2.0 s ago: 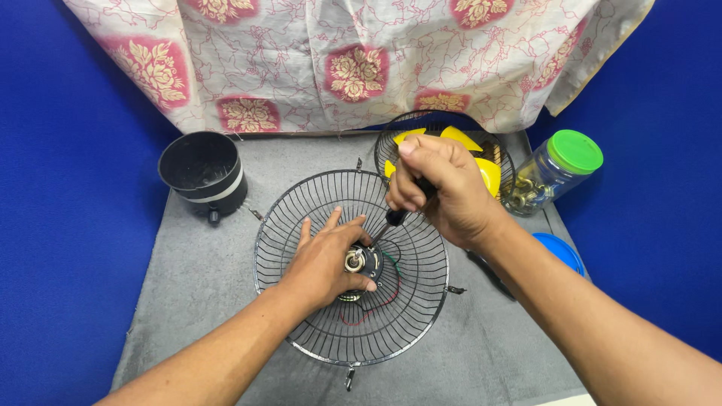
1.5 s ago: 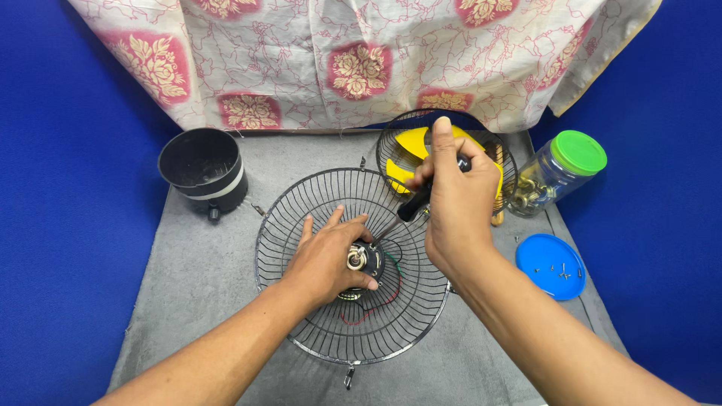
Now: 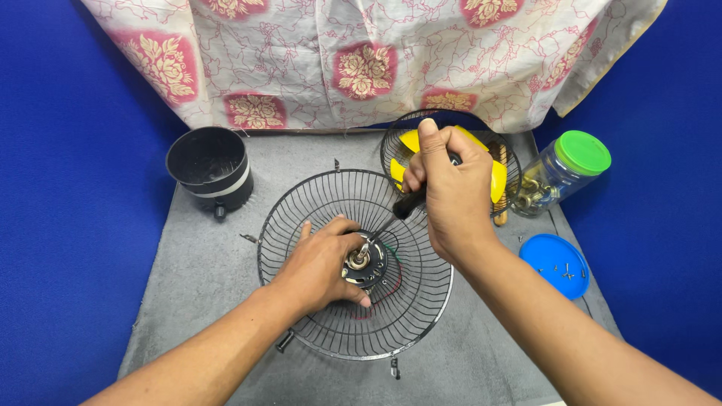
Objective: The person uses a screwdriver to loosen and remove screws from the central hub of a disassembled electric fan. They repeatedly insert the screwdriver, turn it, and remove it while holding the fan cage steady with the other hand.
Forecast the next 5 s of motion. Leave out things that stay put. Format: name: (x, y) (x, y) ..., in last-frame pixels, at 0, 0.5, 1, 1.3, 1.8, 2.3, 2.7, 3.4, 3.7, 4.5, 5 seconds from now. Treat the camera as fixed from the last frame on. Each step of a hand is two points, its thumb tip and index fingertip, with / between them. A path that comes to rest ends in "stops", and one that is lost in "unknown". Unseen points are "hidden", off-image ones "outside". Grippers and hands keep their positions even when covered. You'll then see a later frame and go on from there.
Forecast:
glossy black-handled screwdriver: (412, 202) (401, 197) (398, 207) (404, 197) (403, 201) (413, 213) (404, 206) (406, 211) (405, 199) (402, 201) (403, 205)
right hand: (428, 123)/(428, 163) (397, 137)/(408, 158) (373, 182)/(394, 178) (388, 181)/(413, 165) (399, 181)/(423, 170) (410, 215)/(423, 192) (394, 194)/(425, 180) (412, 216)/(416, 185) (397, 164)/(403, 157) (391, 144)/(407, 159) (396, 150)/(411, 177)

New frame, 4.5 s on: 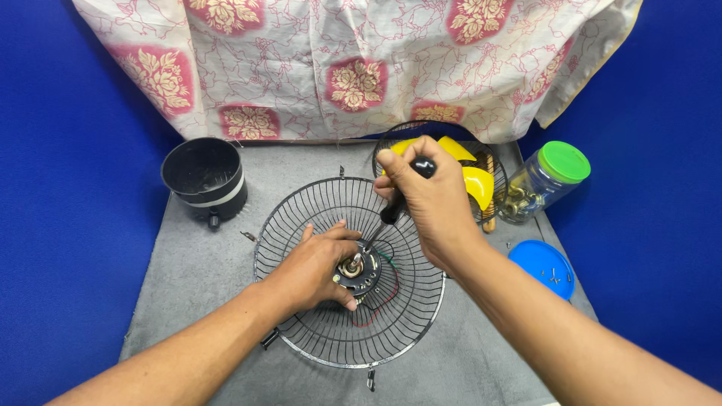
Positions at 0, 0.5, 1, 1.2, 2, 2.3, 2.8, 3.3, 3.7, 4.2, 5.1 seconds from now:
right hand: (384, 152)/(400, 167) (389, 157)/(404, 184) (398, 173)/(429, 171) (393, 162)/(405, 172) (414, 149)/(420, 166) (417, 144)/(425, 176) (379, 188)/(406, 171) (390, 181)/(417, 167) (416, 191)/(413, 173) (390, 180)/(407, 170) (385, 194)/(405, 175)

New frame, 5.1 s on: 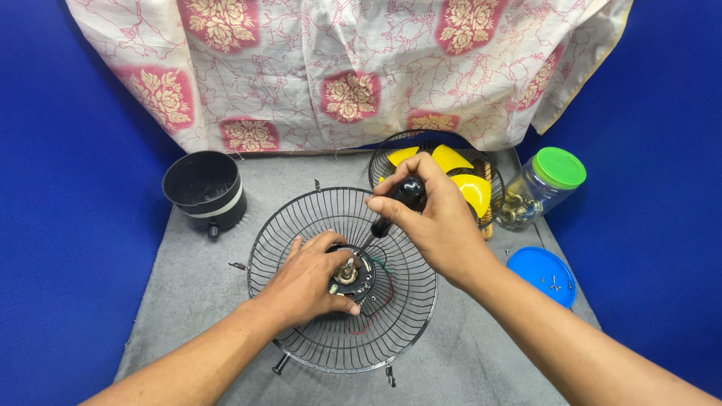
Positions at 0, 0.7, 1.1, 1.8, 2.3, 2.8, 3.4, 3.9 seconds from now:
glossy black-handled screwdriver: (387, 220) (380, 233) (382, 234) (378, 215) (384, 217) (387, 212) (375, 217) (379, 208)
left hand: (354, 316)/(355, 263) (358, 286)/(353, 255) (353, 294)/(357, 257) stops
right hand: (375, 203)/(393, 184) (372, 182)/(378, 223) (370, 185)/(377, 223) (368, 167)/(376, 178) (381, 153)/(383, 187) (390, 150)/(388, 169) (359, 165)/(381, 193) (368, 152)/(385, 168)

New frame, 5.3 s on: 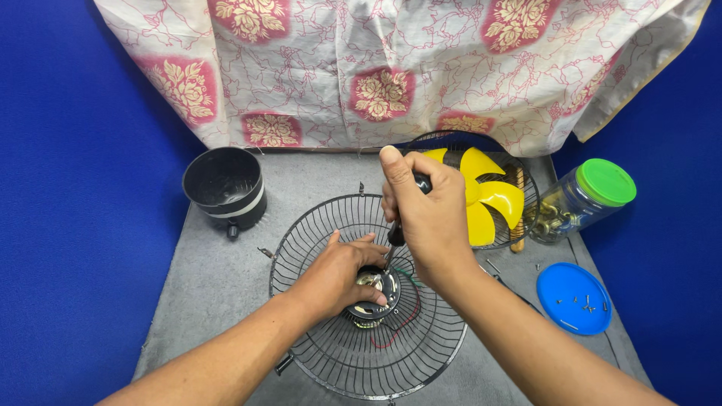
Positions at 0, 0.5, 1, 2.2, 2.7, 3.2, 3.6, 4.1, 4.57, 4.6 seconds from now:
right hand: (387, 152)/(393, 199) (384, 161)/(405, 193) (362, 193)/(392, 161) (376, 201)/(393, 166) (392, 210)/(408, 184) (385, 210)/(409, 182) (403, 200)/(422, 190) (395, 206)/(411, 171) (381, 209)/(410, 178) (380, 208)/(409, 178)

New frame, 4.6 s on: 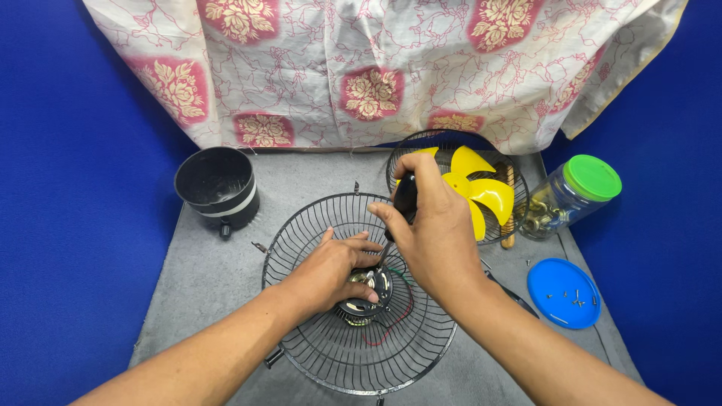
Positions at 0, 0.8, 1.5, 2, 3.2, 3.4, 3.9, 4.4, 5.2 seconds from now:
right hand: (374, 205)/(401, 175) (366, 204)/(389, 167) (390, 207)/(406, 192) (385, 205)/(404, 167) (381, 175)/(390, 181) (379, 158)/(379, 208) (377, 160)/(382, 181) (349, 160)/(374, 208) (378, 149)/(387, 191)

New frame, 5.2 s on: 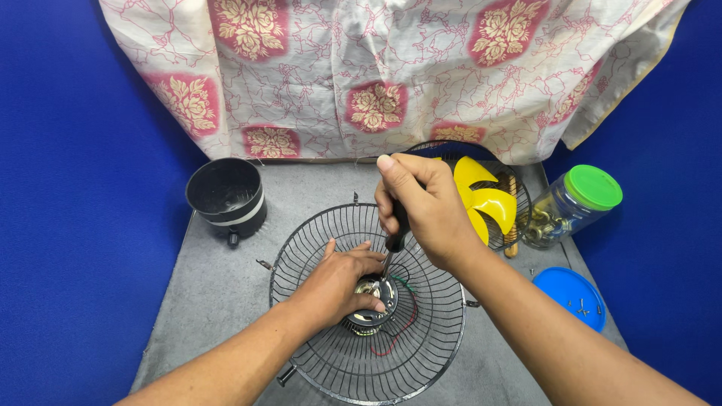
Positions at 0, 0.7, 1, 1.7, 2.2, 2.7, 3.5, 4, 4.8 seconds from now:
glossy black-handled screwdriver: (398, 229) (383, 232) (397, 225) (413, 223) (407, 230) (411, 228) (407, 231) (420, 234) (412, 224)
right hand: (382, 162)/(390, 203) (368, 229)/(370, 190) (386, 208)/(396, 173) (411, 196)/(426, 164) (403, 206)/(417, 174) (407, 203)/(422, 173) (399, 218)/(418, 193) (429, 190)/(436, 196) (426, 163)/(421, 176)

